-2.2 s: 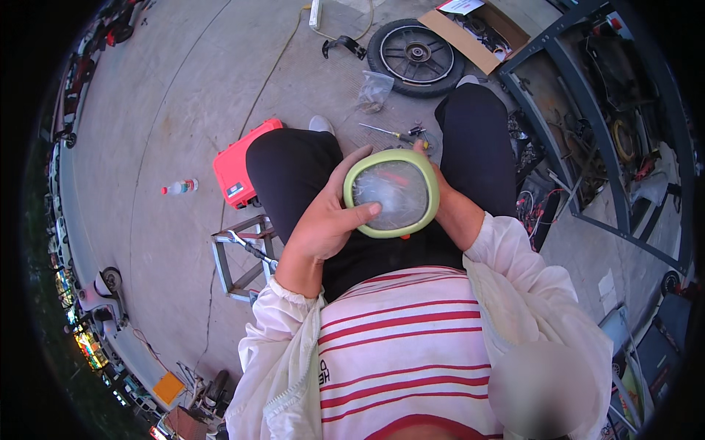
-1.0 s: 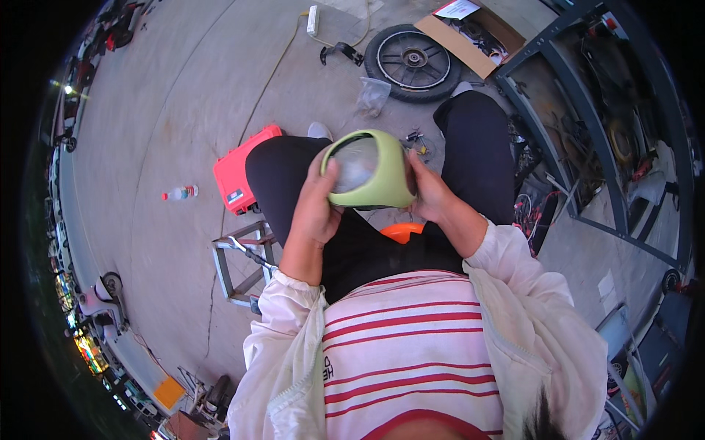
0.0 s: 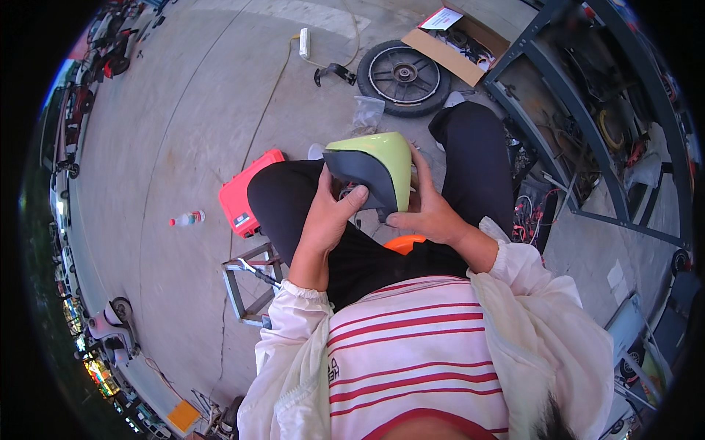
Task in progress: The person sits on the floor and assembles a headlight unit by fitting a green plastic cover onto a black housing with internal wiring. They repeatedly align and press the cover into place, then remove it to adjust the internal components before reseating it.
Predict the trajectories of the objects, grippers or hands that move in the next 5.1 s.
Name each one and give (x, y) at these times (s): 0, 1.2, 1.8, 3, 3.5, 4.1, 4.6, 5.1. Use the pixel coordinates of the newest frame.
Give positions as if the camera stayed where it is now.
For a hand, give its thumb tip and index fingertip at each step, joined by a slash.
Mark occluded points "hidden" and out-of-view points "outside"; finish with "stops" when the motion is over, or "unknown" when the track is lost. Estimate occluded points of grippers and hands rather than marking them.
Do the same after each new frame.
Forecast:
green plastic headlight cover: (386, 156) (438, 226) (413, 193) (426, 142) (450, 173) (459, 155) (466, 155) (483, 171)
black headlight housing with wiring: (359, 178) (359, 216) (364, 186) (352, 165) (396, 189) (392, 208) (382, 188) (382, 188)
round clear-lens headlamp: hidden (393, 180) (364, 142) (357, 125) (396, 151) (397, 167) stops
dark display panel with yellow circuit board: hidden (403, 243) (401, 218) (398, 189) (417, 198) (441, 210) (470, 196) (428, 190)
left hand: (367, 191)/(345, 157) (349, 229)/(337, 182) (329, 167)/(366, 144) (308, 146)/(336, 125) (358, 169)/(395, 155) (356, 201)/(370, 187) (485, 211)/(483, 200) (410, 177)/(424, 174)
right hand: (390, 218)/(407, 146) (425, 213)/(406, 165) (384, 196)/(363, 124) (429, 103)/(385, 84) (381, 150)/(380, 117) (458, 153)/(395, 113) (455, 173)/(412, 127) (493, 147)/(457, 107)

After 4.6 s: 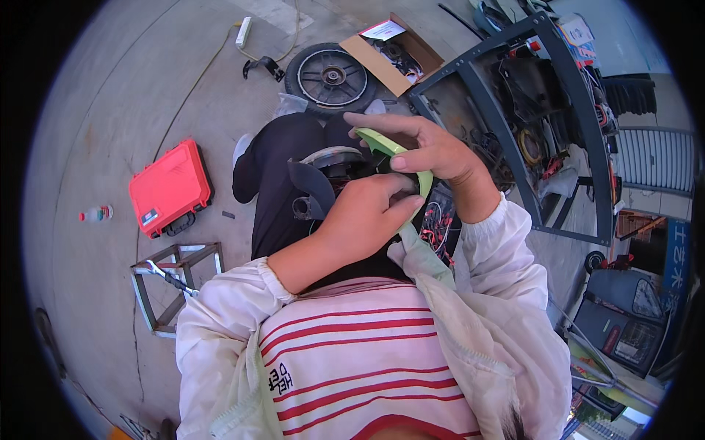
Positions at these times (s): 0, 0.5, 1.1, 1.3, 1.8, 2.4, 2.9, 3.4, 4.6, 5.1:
green plastic headlight cover: (397, 154) (411, 171) (414, 170) (398, 176) (398, 176) (398, 176) (398, 176) (398, 176) hidden hidden
black headlight housing with wiring: (316, 187) (316, 187) (303, 189) (316, 189) (311, 199) (285, 198) (280, 161) (299, 160) (262, 147) (267, 143)
round clear-lens headlamp: (333, 161) (333, 161) (314, 162) (323, 160) (307, 170) (279, 145) (285, 111) (318, 128) (291, 166) (305, 156)
dark display panel with yellow circuit board: (403, 191) (360, 184) (321, 206) (334, 205) (325, 215) (372, 193) (360, 168) (340, 203) hidden hidden
left hand: (416, 206)/(413, 197) (343, 170)/(356, 169) (263, 178)/(289, 167) (283, 177)/(304, 172) (265, 193)/(265, 176) (260, 187)/(255, 155) (227, 130)/(299, 117) (265, 124)/(307, 117) (229, 146)/(273, 124) (240, 144)/(276, 125)
right hand: (395, 167)/(351, 121) (430, 147)/(396, 108) (443, 162)/(426, 167) (437, 160)/(442, 161) (311, 240)/(356, 155) (407, 188)/(377, 114) (376, 184)/(379, 89) (347, 191)/(337, 149) (286, 207)/(315, 126) (300, 191)/(327, 127)

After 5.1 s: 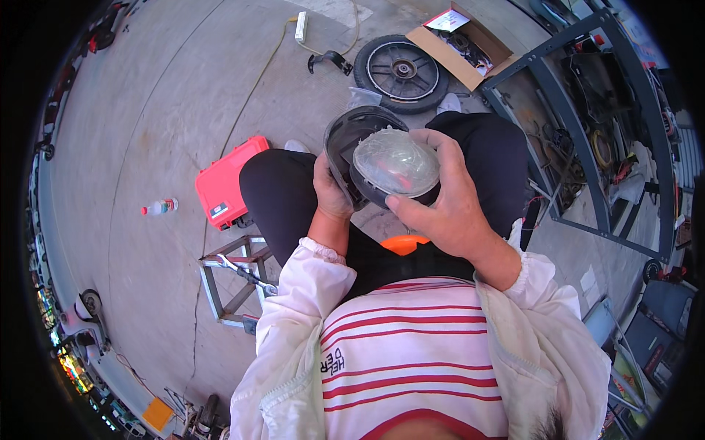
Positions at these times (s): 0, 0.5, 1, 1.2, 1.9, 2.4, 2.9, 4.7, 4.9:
black headlight housing with wiring: (352, 148) (330, 151) (316, 143) (320, 142) (322, 158) (241, 126) (304, 142) (338, 162) (343, 160)
round clear-lens headlamp: (395, 165) (396, 166) (411, 170) (409, 166) (426, 166) (471, 152) (462, 187) (384, 168) (383, 165)
dark display panel with yellow circuit board: hidden hidden hidden hidden hidden (387, 191) (393, 204) hidden hidden
left hand: (323, 148)/(359, 128) (305, 150)/(335, 127) (276, 151)/(302, 121) (272, 147)/(300, 119) (272, 179)/(283, 106) (197, 184)/(231, 111) (239, 158)/(283, 114) (316, 158)/(357, 138) (319, 161)/(363, 139)
right hand: (394, 204)/(419, 137) (393, 215)/(428, 133) (409, 220)/(437, 140) (429, 202)/(424, 137) (459, 198)/(432, 136) (549, 195)/(456, 107) (521, 230)/(423, 135) (364, 209)/(400, 130) (364, 203)/(402, 128)

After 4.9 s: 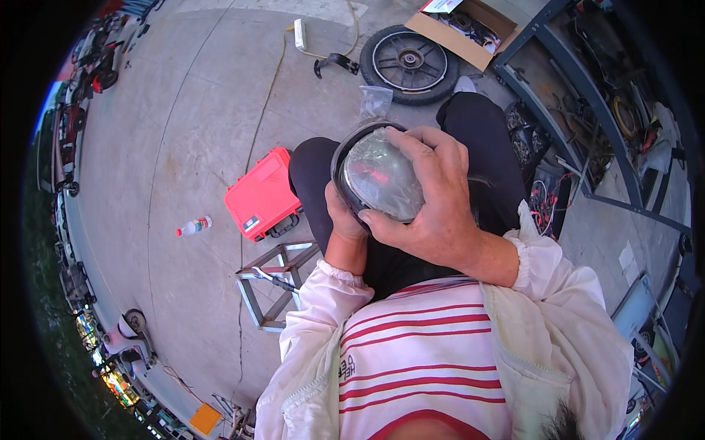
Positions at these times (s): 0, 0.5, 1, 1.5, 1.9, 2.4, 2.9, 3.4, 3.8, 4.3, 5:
black headlight housing with wiring: (352, 168) (360, 184) (365, 189) (340, 174) (348, 177) (345, 180) (330, 193) (318, 186) (322, 190) (345, 180) (344, 179)
round clear-lens headlamp: (383, 175) (372, 156) (371, 160) (379, 194) (387, 194) (383, 196) (369, 211) (359, 201) (357, 199) (367, 184) (376, 188)
dark display panel with yellow circuit board: hidden hidden (430, 229) hidden hidden hidden (445, 180) (440, 179) (441, 182) hidden hidden
left hand: (329, 174)/(371, 143) (329, 159)/(361, 136) (331, 157)/(363, 137) (304, 187)/(349, 142) (318, 188)/(354, 146) (310, 192)/(348, 155) (319, 189)/(343, 166) (308, 177)/(330, 156) (312, 181)/(334, 155) (320, 165)/(352, 142) (325, 162)/(358, 142)
right hand: (371, 214)/(396, 134) (373, 191)/(393, 114) (407, 206)/(402, 144) (402, 202)/(409, 202) (418, 200)/(408, 189) (419, 211)/(403, 169) (402, 234)/(388, 180) (390, 227)/(376, 180) (391, 213)/(386, 192) (394, 192)/(375, 194) (414, 179)/(391, 192)

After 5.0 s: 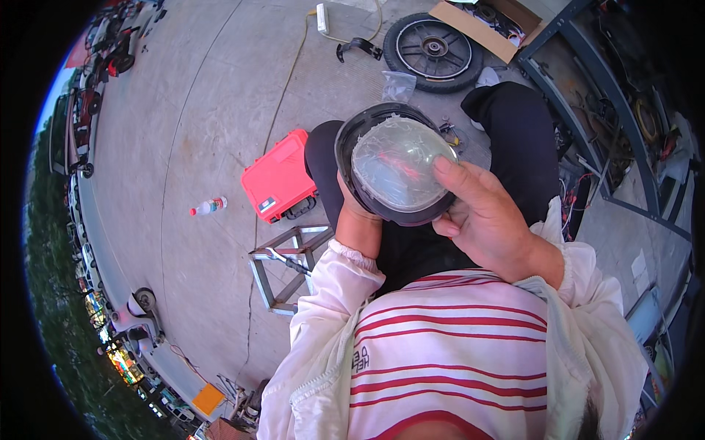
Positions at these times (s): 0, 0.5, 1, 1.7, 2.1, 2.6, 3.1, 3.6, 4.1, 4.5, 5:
black headlight housing with wiring: (366, 159) (369, 158) (370, 157) (377, 162) (364, 174) (346, 175) (353, 169) (370, 169) (391, 161) (396, 160) (388, 173)
round clear-lens headlamp: (402, 165) (402, 158) (402, 156) (406, 157) (390, 185) (371, 195) (373, 189) (395, 171) (425, 141) (425, 132) (402, 131)
dark display panel with yellow circuit board: hidden hidden hidden hidden (479, 186) (470, 187) (475, 186) (472, 170) (451, 183) (435, 193) (449, 208)
left hand: (348, 142)/(383, 122) (346, 141)/(381, 122) (345, 142)/(380, 124) (343, 148)/(378, 132) (352, 156)/(373, 147) (359, 148)/(387, 137) (355, 148)/(392, 136) (339, 159)/(374, 139) (372, 143)/(393, 117) (375, 138)/(397, 118) (358, 128)/(391, 113)
right hand: (442, 157)/(417, 171) (446, 157)/(423, 169) (445, 159)/(421, 170) (450, 158)/(422, 166) (425, 203)/(406, 193) (396, 223)/(377, 199) (397, 216)/(377, 196) (435, 178)/(414, 180) (419, 170)/(439, 141) (432, 138)/(440, 121) (489, 95)/(432, 120)

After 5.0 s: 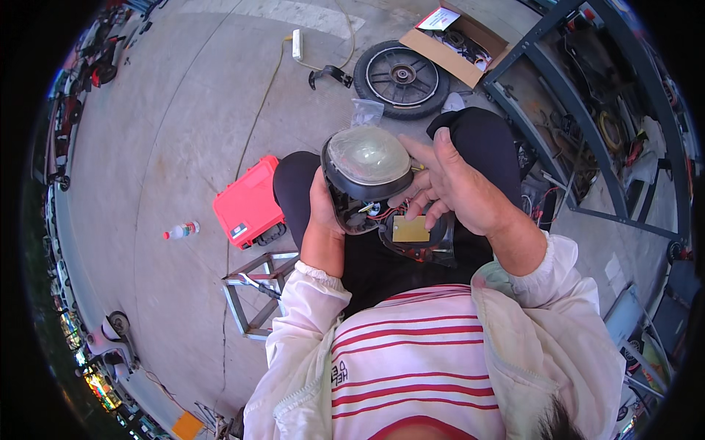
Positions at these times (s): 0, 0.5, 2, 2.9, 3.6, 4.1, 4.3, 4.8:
black headlight housing with wiring: (355, 200) (348, 200) (378, 194) (382, 192) (384, 194) (376, 194) (358, 193) (347, 182)
round clear-lens headlamp: (368, 159) (372, 172) (391, 150) (388, 146) (388, 149) (376, 146) (348, 147) (329, 140)
dark display panel with yellow circuit board: (413, 231) (420, 237) (415, 229) (412, 227) (412, 228) (415, 231) (401, 239) (396, 224)
left hand: (326, 158)/(358, 143) (319, 167)/(350, 152) (324, 144)/(371, 138) (384, 168)/(370, 137) (383, 171)/(368, 137) (358, 167)/(363, 137) (312, 176)/(344, 138) (289, 165)/(323, 134)
right hand: (446, 125)/(395, 149) (397, 202)/(396, 151) (404, 172)/(391, 133) (399, 162)/(389, 136) (396, 169)/(387, 138) (386, 154)/(379, 137) (413, 104)/(373, 128) (431, 176)/(424, 131)

